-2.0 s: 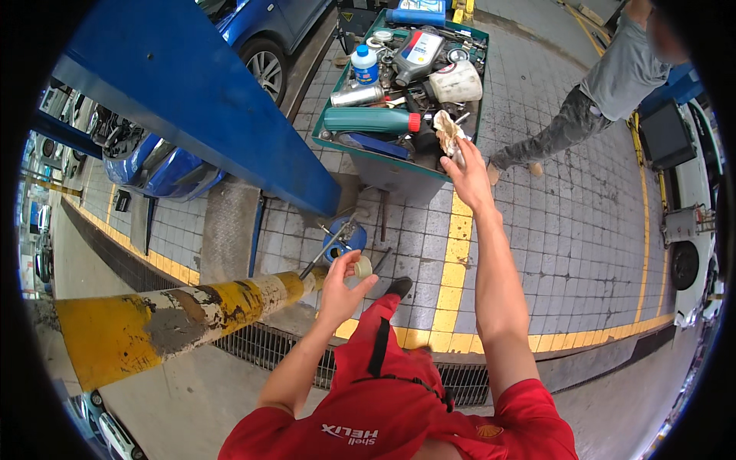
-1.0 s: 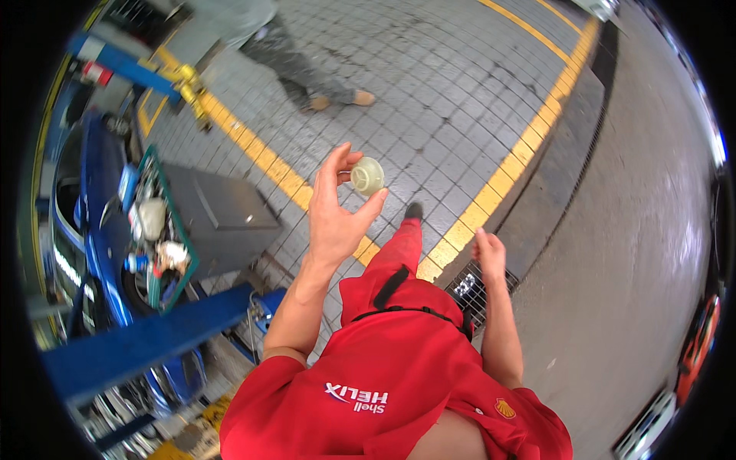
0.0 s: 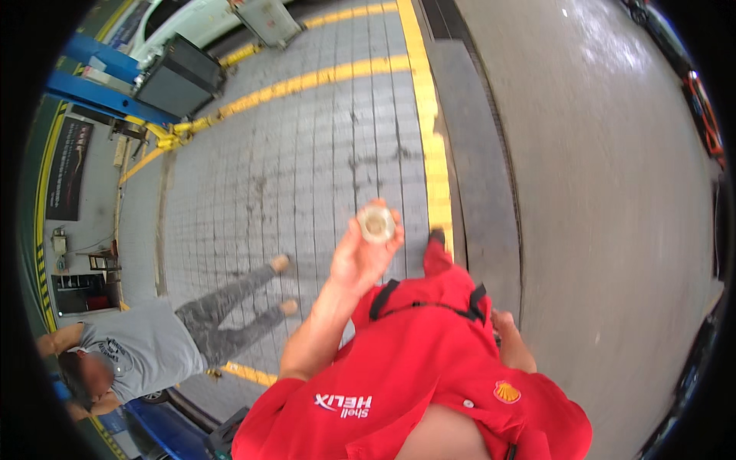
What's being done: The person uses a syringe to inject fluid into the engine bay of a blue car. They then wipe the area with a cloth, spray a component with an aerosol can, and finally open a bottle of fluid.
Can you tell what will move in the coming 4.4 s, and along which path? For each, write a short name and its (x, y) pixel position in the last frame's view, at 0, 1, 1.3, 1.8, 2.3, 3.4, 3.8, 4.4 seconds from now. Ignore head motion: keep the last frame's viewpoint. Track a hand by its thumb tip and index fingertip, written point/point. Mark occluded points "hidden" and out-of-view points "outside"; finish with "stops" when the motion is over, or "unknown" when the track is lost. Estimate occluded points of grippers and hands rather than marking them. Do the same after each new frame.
small translucent plastic strainer cup: (376, 224) outside outside outside (253, 21) (155, 131) (134, 149) (133, 153)
left hand: (349, 222)/(383, 203) outside outside outside (256, 18)/(247, 24) (156, 126)/(154, 136) (135, 145)/(133, 152) (133, 150)/(133, 155)
right hand: (492, 307)/(490, 314) (493, 134)/(494, 139) (472, 52)/(476, 59) (353, 9)/(355, 14) (413, 49)/(417, 49) (230, 97)/(235, 94) (214, 94)/(217, 94) (164, 122)/(169, 120)

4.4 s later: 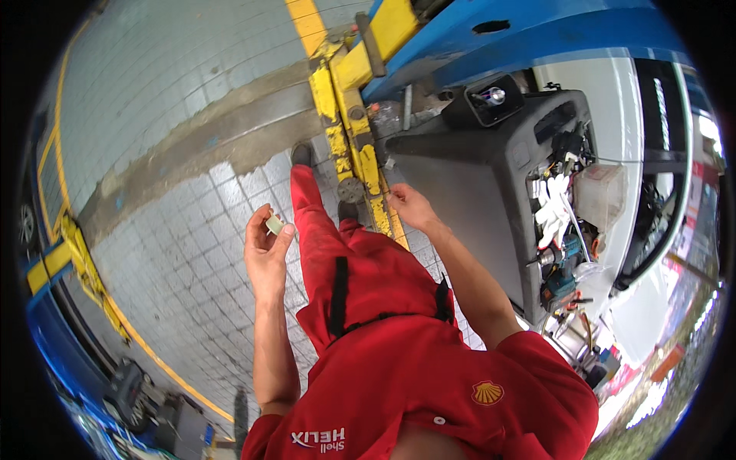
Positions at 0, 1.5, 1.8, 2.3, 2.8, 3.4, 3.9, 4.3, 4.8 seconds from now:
small translucent plastic strainer cup: (276, 224) (260, 148) (281, 133) (231, 225) (155, 272) (105, 311) (90, 286) (84, 273) (81, 277)
aerosol can with red straw: (493, 97) (511, 86) (429, 89) (272, 253) (171, 330) (96, 312) (82, 330) (79, 320) (80, 323)
left hand: (287, 230)/(268, 210) (267, 150)/(253, 137) (286, 132)/(266, 125) (230, 225)/(220, 210) (157, 289)/(160, 270) (111, 307)/(101, 311) (94, 285)/(84, 286) (89, 274)/(80, 274) (86, 275)/(77, 276)
right hand: (390, 197)/(394, 191) (518, 83)/(528, 81) (454, 93)/(452, 70) (275, 208)/(273, 199) (180, 313)/(148, 283) (105, 300)/(74, 273) (96, 317)/(79, 306) (90, 309)/(74, 296) (89, 311)/(72, 297)

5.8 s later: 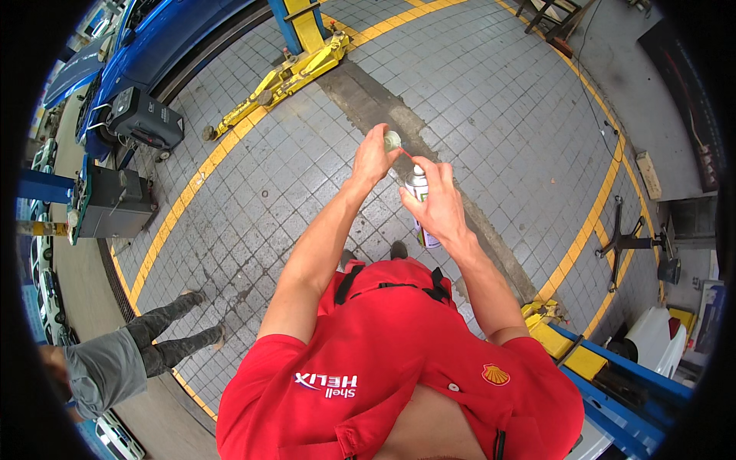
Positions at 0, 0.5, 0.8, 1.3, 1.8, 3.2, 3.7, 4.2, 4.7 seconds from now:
small translucent plastic strainer cup: (392, 140) (388, 139) (378, 138) (386, 142) (391, 145) (312, 141) (263, 157) (223, 171) (199, 182)
aerosol can with red straw: (421, 200) (424, 199) (418, 209) (415, 205) (417, 196) (332, 193) (285, 178) (268, 150) (279, 78)
left hand: (400, 151)/(386, 128) (401, 150)/(387, 128) (390, 148)/(374, 129) (395, 154)/(380, 130) (401, 155)/(385, 134) (323, 150)/(302, 133) (273, 161)/(252, 151) (231, 168)/(213, 166) (287, 276)/(281, 286)
right hand: (404, 194)/(417, 161) (406, 194)/(421, 159) (402, 203)/(416, 169) (398, 195)/(412, 162) (399, 185)/(416, 153) (312, 186)/(314, 151) (268, 180)/(264, 147) (253, 155)/(245, 127) (268, 83)/(259, 65)

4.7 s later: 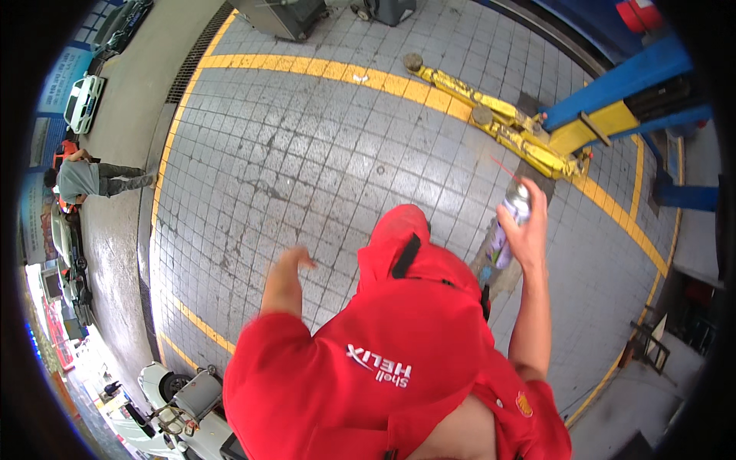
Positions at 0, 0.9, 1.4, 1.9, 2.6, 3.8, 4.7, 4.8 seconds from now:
small translucent plastic strainer cup: (353, 136) (316, 87) (364, 169) (379, 31) outside outside outside outside
aerosol can with red straw: (509, 223) (517, 54) (498, 13) outside outside outside outside outside
left hand: (318, 253)/(307, 243) (324, 86)/(311, 89) (373, 164)/(358, 172) (378, 21)/(371, 27) outside outside outside outside
right hand: (501, 207)/(523, 179) (504, 48)/(509, 28) (487, 8)/outside outside outside outside outside outside

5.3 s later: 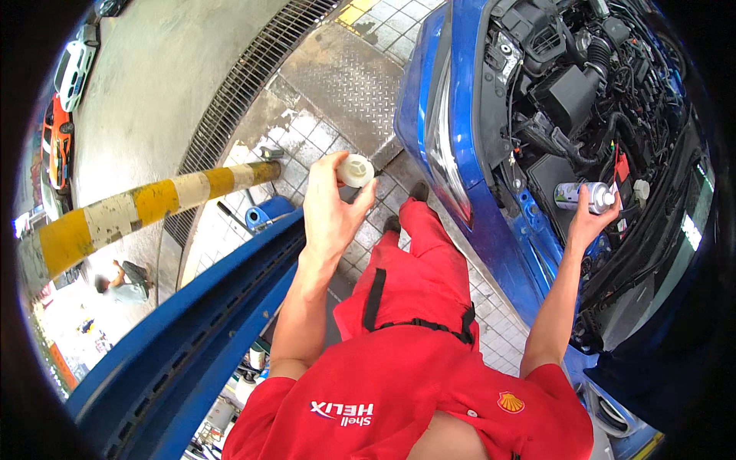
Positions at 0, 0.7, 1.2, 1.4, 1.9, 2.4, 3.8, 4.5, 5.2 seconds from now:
small translucent plastic strainer cup: (355, 171) (308, 124) (524, 74) (586, 117) (639, 183) (641, 197) stops
aerosol can with red straw: (583, 197) (574, 210) (581, 240) (578, 245) (587, 231) (596, 227) (595, 227) (516, 318) (463, 371)
left hand: (368, 183)/(342, 152) (311, 133)/(303, 114) (509, 89)/(519, 69) (570, 132)/(582, 116) (631, 193)/(638, 181) (632, 200)/(641, 192) (616, 165)/(623, 164) (498, 160)/(509, 147) (501, 156)/(497, 144)
right hand: (583, 187)/(615, 192) (563, 216)/(593, 216) (571, 243)/(597, 259) (567, 248)/(591, 272) (551, 229)/(580, 258) (551, 219)/(580, 254) (550, 220)/(580, 253) (515, 326)/(519, 350) (469, 374)/(457, 393)

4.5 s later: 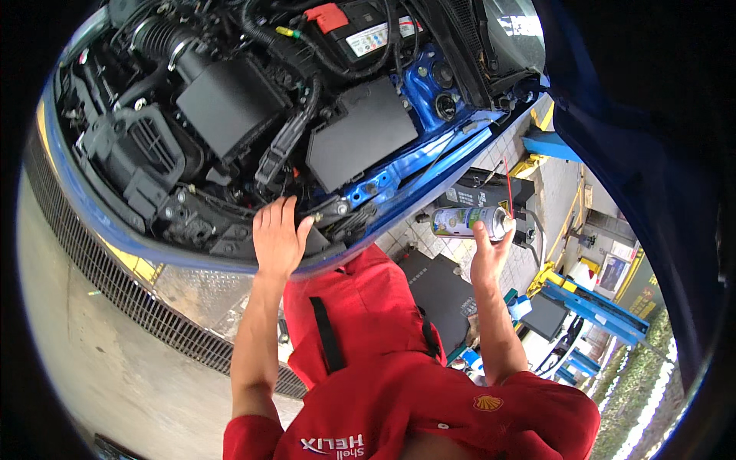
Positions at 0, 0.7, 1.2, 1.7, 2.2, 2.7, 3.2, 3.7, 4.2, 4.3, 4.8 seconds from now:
aerosol can with red straw: (469, 223) (497, 257) (490, 314) (500, 352) (485, 342) (488, 340) (488, 340) (488, 340) hidden hidden hidden
left hand: (309, 220)/(292, 199) (299, 197)/(283, 189) (276, 181)/(261, 168) (256, 175)/(236, 168) (249, 175)/(221, 167) (268, 167)/(241, 158) (257, 117)/(295, 127) (170, 240)/(182, 254) (59, 140)/(73, 147) (54, 105)/(66, 113) unknown
right hand: (477, 225)/(500, 212) (502, 249)/(514, 252) (491, 300)/(493, 309) (503, 342)/(498, 359) (478, 332)/(475, 346) (456, 311)/(454, 320) (416, 283)/(408, 277) (429, 219)/(416, 210) (402, 226)/(398, 211) (382, 241)/(379, 226) (309, 329)/(307, 321)

